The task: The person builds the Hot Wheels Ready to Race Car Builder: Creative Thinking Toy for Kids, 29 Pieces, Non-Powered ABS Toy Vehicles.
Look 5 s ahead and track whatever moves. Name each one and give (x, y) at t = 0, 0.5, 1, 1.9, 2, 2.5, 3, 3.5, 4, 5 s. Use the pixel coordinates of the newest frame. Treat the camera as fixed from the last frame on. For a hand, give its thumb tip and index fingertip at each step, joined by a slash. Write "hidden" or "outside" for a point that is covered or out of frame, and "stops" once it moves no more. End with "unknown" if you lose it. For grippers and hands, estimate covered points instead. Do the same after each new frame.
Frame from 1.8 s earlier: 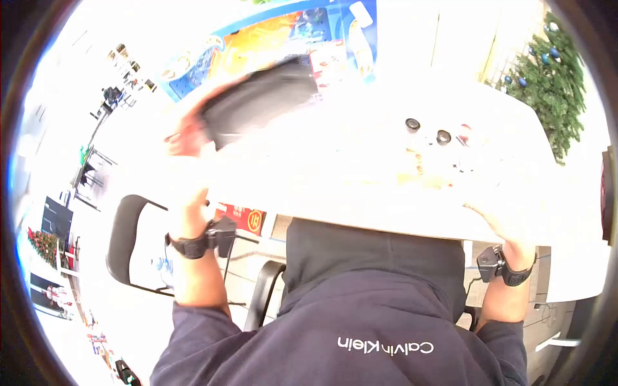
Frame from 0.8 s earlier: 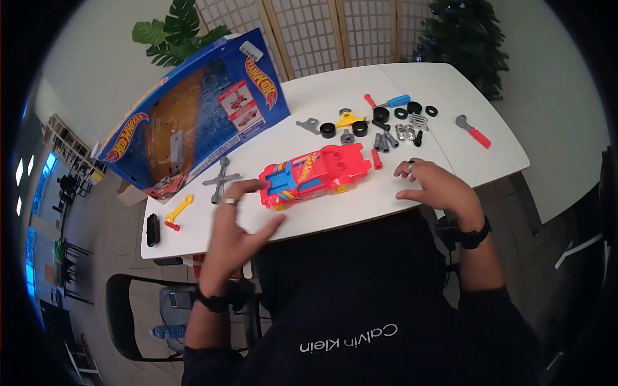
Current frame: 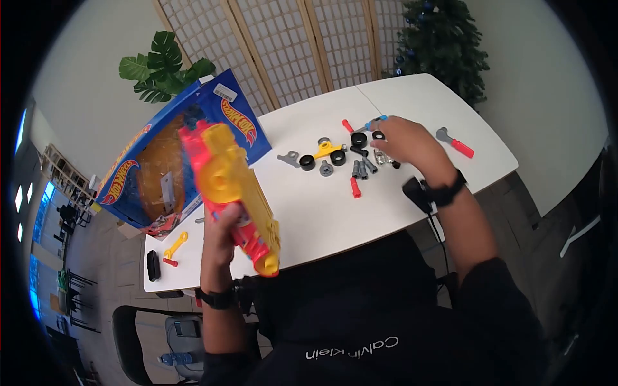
red and yellow toy car body: (232, 193) (253, 255) (284, 246) (283, 254) (283, 254) (280, 256) (283, 259) stops
large black tire: (358, 140) (358, 139) (282, 220) (274, 223) (275, 222) (278, 228) (282, 228) (274, 228) (272, 226) (270, 224)
black wheel rim ring: (379, 136) (379, 136) (379, 136) (379, 136) (379, 136) (354, 128) (257, 236) (259, 233) stops
left hand: (233, 207)/(237, 175) (222, 253)/(267, 222) (283, 247)/(274, 214) (259, 232)/(282, 215) (258, 231)/(281, 215) (249, 228)/(281, 218) (251, 230)/(275, 215) (259, 230)/(274, 215) (252, 226)/(275, 217) (248, 225)/(276, 214)
right hand: (377, 144)/(375, 131) (366, 142)/(362, 138) (282, 240)/(270, 200) (375, 135)/(376, 127) (378, 133)/(376, 125) (353, 135)/(354, 121) (270, 250)/(247, 228) (265, 244)/(258, 220) (268, 237)/(260, 215) (282, 237)/(249, 230)

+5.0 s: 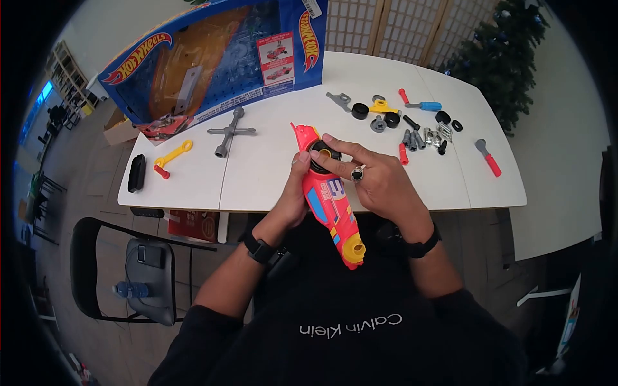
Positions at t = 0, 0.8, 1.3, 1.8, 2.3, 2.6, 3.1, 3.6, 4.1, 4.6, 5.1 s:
large black tire: (323, 156) (319, 157) (326, 155) (326, 158) (328, 151) (325, 154) (324, 152) (334, 149) stops
black wheel rim ring: (324, 155) (326, 155) (327, 155) (326, 158) (327, 152) (326, 154) (324, 151) (335, 148) (340, 153) stops
black toy bolt: (442, 148) (442, 148) (442, 148) (442, 148) (442, 148) (442, 148) (443, 150) (398, 144) (352, 147) (346, 152) (346, 152)
left hand: (299, 148)/(327, 148) (294, 146)/(329, 145) (315, 160)/(322, 143) (334, 176)/(317, 144) (331, 173)/(319, 147) (328, 172)/(321, 148) (325, 164)/(329, 157) (337, 170)/(326, 147) (343, 174)/(324, 145) stops
right hand: (342, 174)/(314, 151) (342, 170)/(307, 149) (348, 165)/(308, 156) (346, 166)/(316, 146) (347, 160)/(308, 155) (371, 150)/(346, 126) (440, 155)/(443, 145) (414, 151)/(410, 136) (372, 151)/(370, 143) (350, 142)/(376, 139) (352, 153)/(373, 142)

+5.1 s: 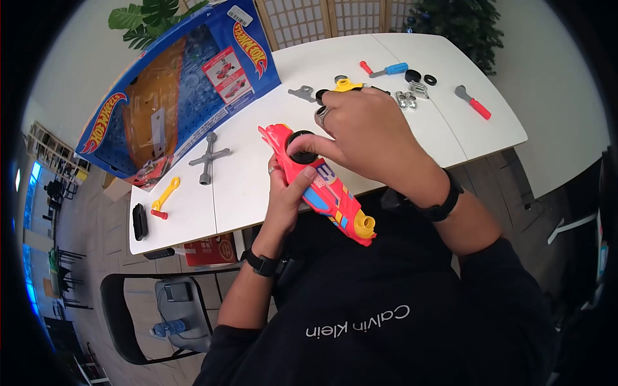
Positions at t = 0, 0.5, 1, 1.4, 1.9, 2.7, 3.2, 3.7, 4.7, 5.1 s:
red and yellow toy car body: (318, 185) (320, 185) (320, 186) (321, 185) (320, 187) (323, 189) (325, 190) (328, 191) (321, 200) (328, 204)
large black tire: (302, 147) (307, 147) (308, 147) (309, 146) (312, 148) (316, 151) (317, 151) (318, 156) (282, 178) (284, 182)
black wheel rim ring: (305, 147) (306, 147) (307, 146) (310, 146) (313, 147) (317, 150) (318, 150) (319, 155) hidden hidden
black toy bolt: (301, 146) (302, 146) (302, 147) (306, 147) (310, 147) (314, 151) (319, 150) (325, 154) (271, 180) hidden
large black tire: (412, 76) (412, 76) (412, 76) (412, 76) (412, 76) (412, 76) (412, 76) (412, 76) (417, 71) (387, 95)
left hand: (311, 164)/(294, 145) (313, 164)/(293, 144) (313, 165)/(291, 144) (315, 166)/(293, 143) (319, 168)/(294, 142) (323, 172)/(291, 143) (327, 172)/(296, 143) (329, 175)/(297, 143) (260, 183)/(318, 142) (263, 179)/(310, 156)
right hand: (305, 146)/(326, 127) (309, 139)/(325, 131) (312, 148)/(316, 129) (312, 146)/(321, 134) (325, 141)/(318, 138) (329, 147)/(317, 142) (338, 154)/(324, 141) (341, 156)/(328, 144) (422, 77)/(419, 71) (394, 105)/(399, 95)

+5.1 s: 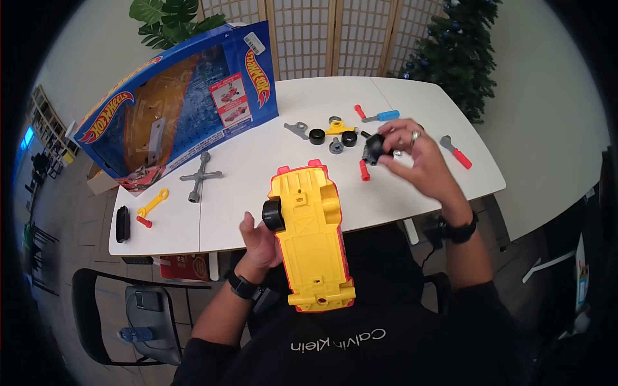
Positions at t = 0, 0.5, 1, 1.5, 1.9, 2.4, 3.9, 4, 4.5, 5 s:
red and yellow toy car body: (311, 239) (309, 248) (308, 247) (293, 250) (294, 244) (294, 244) (289, 239) (287, 236) (290, 240) (293, 238)
large black tire: (273, 214) (272, 214) (275, 213) (269, 213) (271, 208) (269, 209) (264, 206) (259, 207) (263, 207) (267, 207)
large black tire: (378, 147) (323, 223) (314, 215) (287, 232) (296, 223) (293, 211) (279, 207) (278, 207) (270, 211) (291, 204)
black wheel rim ring: (418, 129) (418, 129) (418, 129) (418, 129) (418, 116) (289, 215) hidden hidden hidden (293, 204)
left hand: (255, 210)/(300, 194) (282, 216)/(297, 188) (289, 216)/(301, 195) (263, 227)/(293, 181) (276, 227)/(289, 178) (276, 217)/(288, 178) (272, 215)/(278, 177) (273, 215)/(271, 175) (267, 214)/(285, 182) (278, 216)/(281, 178)
right hand: (382, 157)/(388, 148) (329, 244)/(331, 201) (364, 151)/(364, 137) (422, 124)/(422, 117) (414, 119)/(419, 111) (299, 236)/(289, 201) (286, 261)/(276, 204) (285, 263)/(276, 204) (301, 266)/(276, 207) (361, 141)/(364, 128)

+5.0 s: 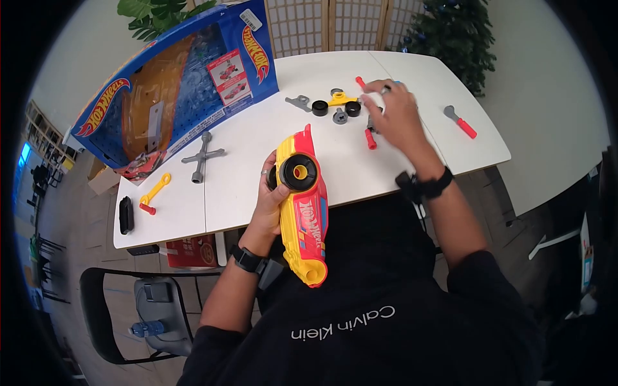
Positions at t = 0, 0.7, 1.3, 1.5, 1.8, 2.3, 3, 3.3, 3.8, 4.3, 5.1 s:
red and yellow toy car body: (302, 207) (302, 205) (304, 205) (307, 205) (307, 205) (307, 203) (308, 205) (307, 205) (307, 204) (307, 203) (313, 200)
large black tire: (298, 173) (299, 168) (304, 164) (310, 167) (312, 167) (309, 166) (313, 168) (311, 169) (313, 171) (312, 169) (315, 175)
black wheel rim ring: (300, 172) (299, 167) (303, 164) (311, 167) (312, 166) (311, 165) (313, 168) (312, 169) (316, 170) (316, 169) (323, 175)
black toy bolt: (375, 100) (379, 91) (307, 161) (313, 167) (311, 168) (308, 166) (320, 168) (310, 169) (315, 170) (323, 171) (335, 173)
left hand: (286, 184)/(286, 148) (280, 176)/(281, 146) (289, 174)/(279, 147) (296, 177)/(282, 147) (297, 176)/(281, 147) (295, 174)/(280, 148) (298, 176)/(279, 148) (297, 177)/(278, 148) (300, 179)/(279, 148) (304, 181)/(275, 149) (313, 186)/(275, 149)
right hand: (366, 107)/(368, 94) (382, 98)/(390, 92) (331, 168)/(319, 157) (317, 173)/(334, 157) (313, 175)/(331, 161) (320, 176)/(321, 156) (333, 169)/(327, 157) (324, 171)/(317, 158) (328, 173)/(319, 159) (326, 172)/(323, 161) (340, 169)/(344, 160)

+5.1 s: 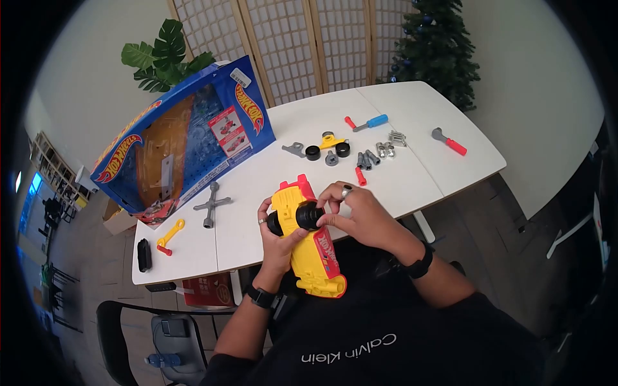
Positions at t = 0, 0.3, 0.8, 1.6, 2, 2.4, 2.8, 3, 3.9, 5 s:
red and yellow toy car body: (308, 238) (306, 230) (294, 230) (262, 221) (264, 224) (267, 222) (267, 222) (268, 221) (268, 219) (266, 210)
large black tire: (275, 223) (270, 219) (257, 215) (226, 223) (224, 225) (226, 220) (227, 219) (228, 218) (229, 216) (234, 217)
large black tire: (308, 216) (300, 197) (287, 192) (238, 188) (235, 193) (240, 190) (243, 190) (244, 189) (243, 186) (241, 179)
black wheel rim ring: (314, 215) (302, 196) (290, 190) (240, 186) (236, 191) (242, 188) (245, 187) (246, 187) (244, 184) (242, 175)
black toy bolt: (320, 213) (304, 194) (291, 187) (241, 184) (236, 189) (242, 187) (245, 186) (246, 186) (245, 182) hidden
small black tire: (342, 150) (342, 150) (343, 149) (300, 232) (301, 242) (302, 243) (305, 244) (306, 244) (302, 240) (300, 210)
gray wheel rim ring: (331, 160) (331, 160) (331, 160) (331, 160) (331, 160) (331, 160) (331, 160) (331, 160) (318, 184) hidden
left hand: (306, 225)/(273, 195) (290, 215)/(270, 196) (271, 210)/(275, 202) (227, 214)/(256, 197) (226, 216)/(252, 198) (230, 215)/(257, 199) (233, 213)/(258, 198) (233, 212)/(258, 198) (232, 210)/(259, 195) (281, 216)/(272, 200)
right hand: (326, 209)/(329, 201) (357, 151)/(363, 150) (350, 154)/(348, 147) (301, 248)/(299, 220) (310, 225)/(314, 200) (331, 168)/(326, 156) (338, 159)/(338, 158) (337, 163)/(336, 159) (318, 193)/(318, 176) (306, 219)/(288, 191)

